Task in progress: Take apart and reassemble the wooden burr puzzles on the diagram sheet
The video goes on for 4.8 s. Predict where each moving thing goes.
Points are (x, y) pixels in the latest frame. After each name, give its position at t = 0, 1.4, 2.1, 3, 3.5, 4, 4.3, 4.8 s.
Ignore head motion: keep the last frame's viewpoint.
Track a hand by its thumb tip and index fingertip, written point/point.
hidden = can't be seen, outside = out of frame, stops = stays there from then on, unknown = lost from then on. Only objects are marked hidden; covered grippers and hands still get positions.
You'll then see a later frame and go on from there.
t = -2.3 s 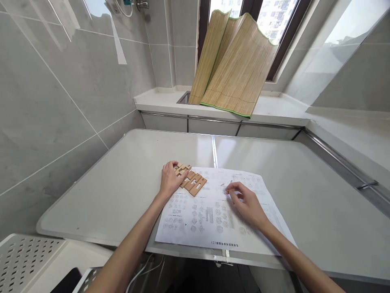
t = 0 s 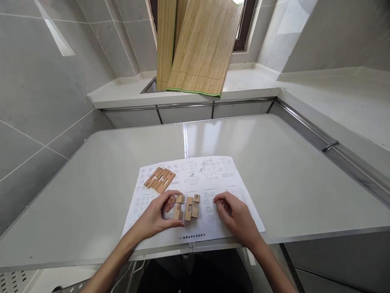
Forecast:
pale notched wooden bar: (196, 206) (181, 208) (179, 206) (177, 209) (176, 208) (176, 209) (176, 210) (203, 200)
left hand: (186, 223)/(182, 196) (177, 218)/(173, 194) (177, 220)/(174, 196) (176, 225)/(174, 198) (176, 224)/(174, 197) (176, 226)/(174, 197) (176, 226)/(174, 198) (180, 227)/(176, 201)
right hand: (219, 202)/(215, 204) (183, 212)/(180, 212) (180, 200)/(181, 204) (176, 206)/(181, 206) (175, 206)/(181, 208) (175, 206)/(180, 210) (176, 210)/(181, 211) (203, 204)/(207, 199)

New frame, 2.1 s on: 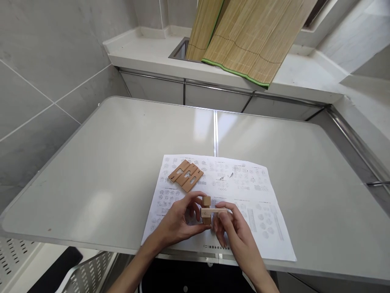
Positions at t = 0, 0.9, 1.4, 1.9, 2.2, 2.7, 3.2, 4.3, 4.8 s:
pale notched wooden bar: (207, 211) (208, 214) (207, 214) (207, 215) (207, 214) (207, 215) (207, 217) (196, 226) (196, 228)
pale notched wooden bar: (214, 212) (210, 213) (208, 212) (209, 214) (209, 215) (236, 208) (237, 215) (198, 226) (196, 224)
left hand: (211, 227)/(207, 198) (212, 234)/(207, 201) (213, 234)/(208, 200) (212, 236)/(207, 200) (213, 236)/(207, 200) (211, 232)/(208, 204) (215, 236)/(217, 199) (198, 247)/(198, 210) (197, 250)/(197, 212)
right hand: (221, 209)/(214, 208) (215, 214)/(212, 210) (214, 214)/(212, 212) (214, 214)/(212, 215) (214, 219)/(213, 216) (241, 216)/(240, 207) (241, 223)/(239, 215) (206, 231)/(200, 224) (205, 228)/(198, 218)

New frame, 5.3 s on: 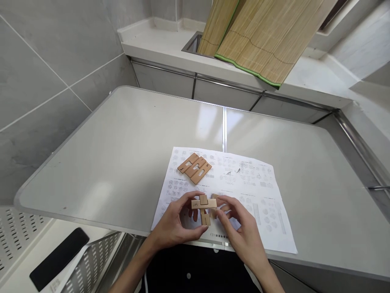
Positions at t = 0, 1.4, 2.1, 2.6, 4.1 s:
pale notched wooden bar: (205, 210) (212, 218) (211, 218) (211, 214) (268, 164)
pale notched wooden bar: (215, 202) (215, 218) (211, 213) (211, 216) (268, 165)
pale notched wooden bar: (204, 204) (211, 211) (208, 209) (208, 213) (269, 164)
left hand: (206, 229)/(205, 197) (209, 241)/(211, 203) (208, 237)/(209, 199) (206, 233)/(212, 198) (197, 205)/(200, 204)
right hand: (218, 209)/(216, 199) (213, 220)/(206, 223) (214, 209)/(206, 204) (213, 207)/(217, 228) (274, 173)/(270, 179)

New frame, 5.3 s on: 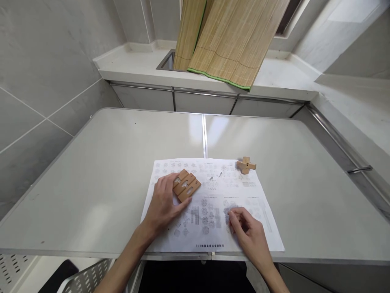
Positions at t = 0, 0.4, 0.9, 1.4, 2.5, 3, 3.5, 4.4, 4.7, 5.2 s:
flat brown C-notched puzzle piece: (180, 179) (187, 190) (186, 189) (190, 199) (194, 209) (191, 212) (190, 207) (179, 188) stops
flat brown C-notched puzzle piece: (185, 185) (192, 197) (183, 205) (183, 205) (183, 205) (183, 205) (183, 205) (194, 203) (205, 202) (211, 200)
flat brown slotted puzzle piece: (190, 191) (198, 204) (199, 208) (202, 204) (195, 211) (193, 215) (191, 208) (179, 188) stops
left hand: (189, 197)/(182, 175) (183, 192)/(180, 187) (184, 193)/(180, 198) (178, 193)/(179, 205) (186, 201)/(182, 216) (188, 209)/(192, 216) (184, 204)/(189, 212) (180, 194)/(186, 195) stops
right hand: (230, 213)/(228, 222) (216, 218)/(219, 207) (190, 213)/(204, 192) (197, 219)/(210, 188) (193, 234)/(199, 194) (192, 238)/(195, 197) (193, 228)/(198, 188) (198, 213)/(206, 188) (214, 204)/(214, 185) (216, 195)/(211, 192)

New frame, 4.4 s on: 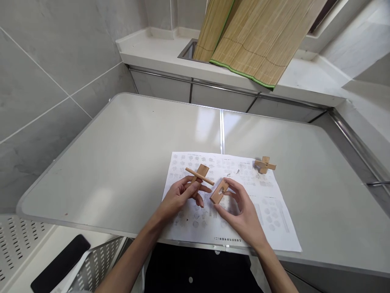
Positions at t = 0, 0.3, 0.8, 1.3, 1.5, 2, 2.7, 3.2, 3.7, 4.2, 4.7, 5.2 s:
flat brown C-notched puzzle piece: (199, 177) (199, 175) (198, 174) (195, 176) (195, 177) (195, 181) (204, 184) (208, 188) (264, 183) (277, 177) stops
flat brown C-notched puzzle piece: (219, 191) (230, 191) (236, 190) (217, 179) (206, 180) (200, 180) (204, 181) (205, 183) (265, 183) (278, 176) stops
flat brown slotted puzzle piece: (200, 177) (199, 175) (198, 174) (197, 174) (192, 172) (193, 174) (208, 184) (210, 187) (264, 185) (277, 177) stops
left hand: (202, 182)/(205, 184) (201, 181)/(205, 182) (200, 180)/(203, 182) (195, 177)/(200, 185) (195, 178)/(195, 189) (193, 178)/(191, 196) (200, 188)/(201, 202) (200, 188)/(199, 207) (199, 187)/(192, 206) (191, 186)/(188, 201) (179, 157)/(174, 160) (173, 142)/(172, 147)
right hand: (217, 203)/(224, 180) (235, 195)/(233, 178) (237, 187)/(230, 184) (220, 185)/(214, 173) (212, 186)/(206, 175) (210, 183)/(204, 179) (210, 184)/(206, 183) (210, 193)/(204, 197) (266, 193)/(270, 193) (270, 196)/(265, 201) (252, 202)/(247, 206) (251, 202)/(246, 205)

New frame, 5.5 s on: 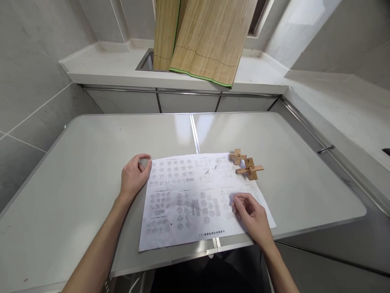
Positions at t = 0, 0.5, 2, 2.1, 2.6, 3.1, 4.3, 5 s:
pale notched wooden bar: (237, 156) (237, 156) (237, 156) (237, 156) (237, 156) (237, 156) (236, 154) (207, 161)
pale notched wooden bar: (238, 156) (238, 156) (238, 156) (238, 156) (238, 156) (238, 156) (235, 155) (207, 161)
pale notched wooden bar: (238, 156) (238, 156) (238, 156) (238, 156) (238, 156) (238, 156) (237, 155) (207, 162)
left hand: (151, 162)/(150, 159) (141, 165)/(140, 163) (150, 168)/(150, 168) (150, 168)/(149, 168) (150, 168)/(149, 168) (150, 168)/(149, 168) (148, 168)/(148, 168) (197, 167)/(195, 159)
right hand: (235, 199)/(234, 200) (236, 199)/(233, 200) (235, 198)/(233, 202) (235, 198)/(233, 202) (235, 200)/(233, 204) (235, 200)/(233, 205) (242, 148)/(228, 152) (205, 169)/(197, 174)

